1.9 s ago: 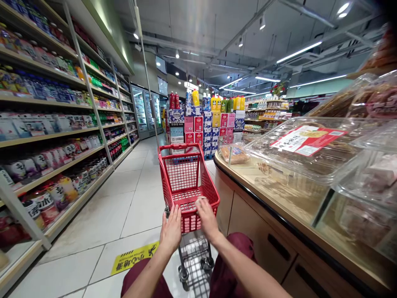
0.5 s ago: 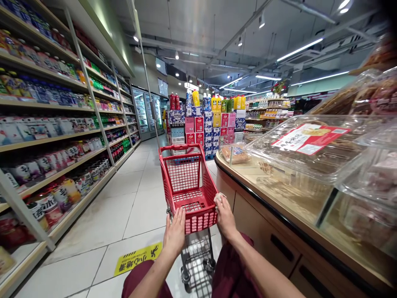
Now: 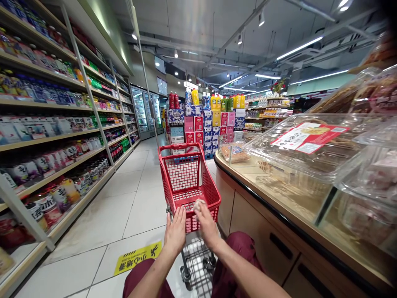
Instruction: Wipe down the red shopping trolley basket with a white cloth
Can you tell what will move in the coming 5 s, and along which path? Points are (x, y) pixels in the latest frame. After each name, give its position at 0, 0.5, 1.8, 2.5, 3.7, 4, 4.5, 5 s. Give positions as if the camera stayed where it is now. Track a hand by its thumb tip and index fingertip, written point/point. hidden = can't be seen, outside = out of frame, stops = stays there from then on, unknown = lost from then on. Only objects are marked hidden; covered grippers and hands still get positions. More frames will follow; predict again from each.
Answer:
white cloth: (198, 204) hidden (217, 197) (217, 197) (196, 205) (207, 199) (197, 202) (214, 196)

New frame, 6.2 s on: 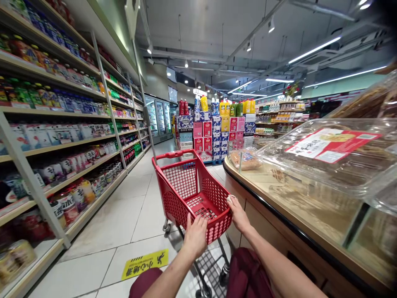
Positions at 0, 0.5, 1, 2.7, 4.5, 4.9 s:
red shopping trolley: (192, 197) (185, 203) (178, 204) (174, 206) (178, 203) (178, 204)
white cloth: (230, 199) (228, 208) (217, 198) (204, 199) stops
left hand: (201, 231)/(203, 217) (176, 218)/(181, 201) (164, 219)/(169, 200) (156, 223)/(161, 203) (161, 218)/(168, 201) (165, 217)/(169, 200)
right hand: (233, 211)/(224, 201) (235, 222)/(226, 208) (213, 211)/(204, 200) (199, 203)/(193, 197) (200, 201)/(194, 196) unknown

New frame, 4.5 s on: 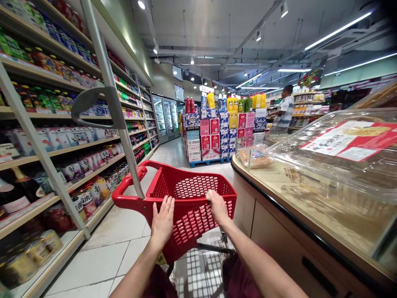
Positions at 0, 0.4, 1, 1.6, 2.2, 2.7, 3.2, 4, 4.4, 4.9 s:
red shopping trolley: (183, 203) (183, 204) (184, 206) (185, 207) (184, 206) (182, 213) (182, 213) (186, 209) stops
white cloth: (209, 195) (209, 197) (209, 199) (229, 201) (220, 200) (214, 204) (234, 203) (229, 201) (222, 201) (180, 203)
left hand: (167, 217)/(174, 200) (171, 216)/(175, 200) (171, 219)/(175, 202) (172, 220)/(175, 203) (176, 217)/(177, 201) unknown

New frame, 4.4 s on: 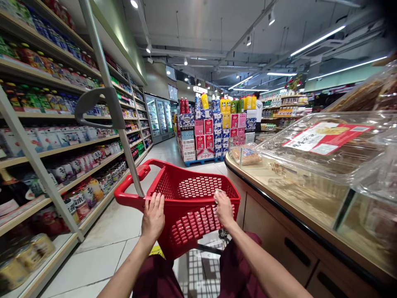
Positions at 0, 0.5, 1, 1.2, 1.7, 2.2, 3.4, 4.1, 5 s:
red shopping trolley: (184, 202) (185, 202) (183, 204) (184, 204) (184, 202) (184, 200) (185, 202) (184, 206) (181, 210)
white cloth: (218, 194) (180, 197) (155, 193) (192, 196) (216, 193) (216, 193) (212, 220) (198, 219) (162, 235)
left hand: (162, 209)/(164, 196) (159, 214)/(164, 198) (139, 217)/(140, 198) (149, 217)/(149, 199) (176, 217)/(179, 199) (183, 218)/(187, 201) (185, 233)/(190, 215) (173, 238)/(176, 219) (163, 240)/(167, 227)
right hand: (216, 203)/(208, 194) (188, 208)/(179, 197) (159, 206)/(153, 195) (189, 205)/(182, 196) (220, 204)/(212, 194) (228, 205)/(217, 194) (214, 221)/(205, 218) (195, 224)/(188, 223) (169, 232)/(159, 235)

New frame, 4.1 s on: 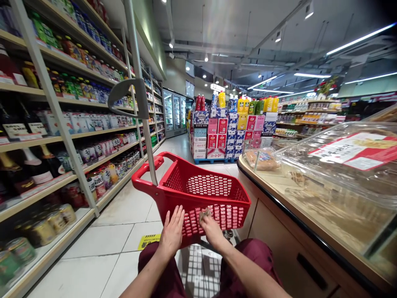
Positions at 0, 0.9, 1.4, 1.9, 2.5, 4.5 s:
white cloth: (205, 214) (171, 222) (161, 225) (163, 231) (173, 196) (232, 196)
left hand: (180, 227)/(184, 210) (171, 227)/(175, 216) (160, 228)/(165, 226) (144, 226)/(147, 221) (162, 224)/(166, 218) (229, 175)/(225, 176)
right hand: (202, 218)/(195, 215) (177, 221)/(168, 222) (163, 234)/(156, 217) (157, 222)/(152, 223) (178, 212)/(172, 208) (253, 181)/(248, 185)

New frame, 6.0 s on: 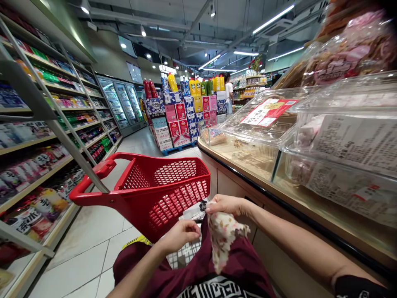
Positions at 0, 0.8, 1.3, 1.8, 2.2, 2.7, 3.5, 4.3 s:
white cloth: (223, 234) (195, 232) (205, 173) (198, 179) (202, 176) (183, 180) (199, 176) (189, 179)
left hand: (203, 232)/(206, 232) (195, 220)/(195, 206) (200, 201)/(197, 191) (175, 218)/(175, 211) (156, 199)/(155, 185) (155, 201)/(153, 186) (156, 203)/(154, 187) (158, 203)/(156, 187)
right hand: (205, 215)/(214, 214) (193, 213)/(186, 210) (205, 185)/(199, 177) (200, 187)/(192, 183) (199, 179)/(192, 174) (188, 183)/(181, 179) (190, 184)/(188, 176) (188, 180)/(183, 177)

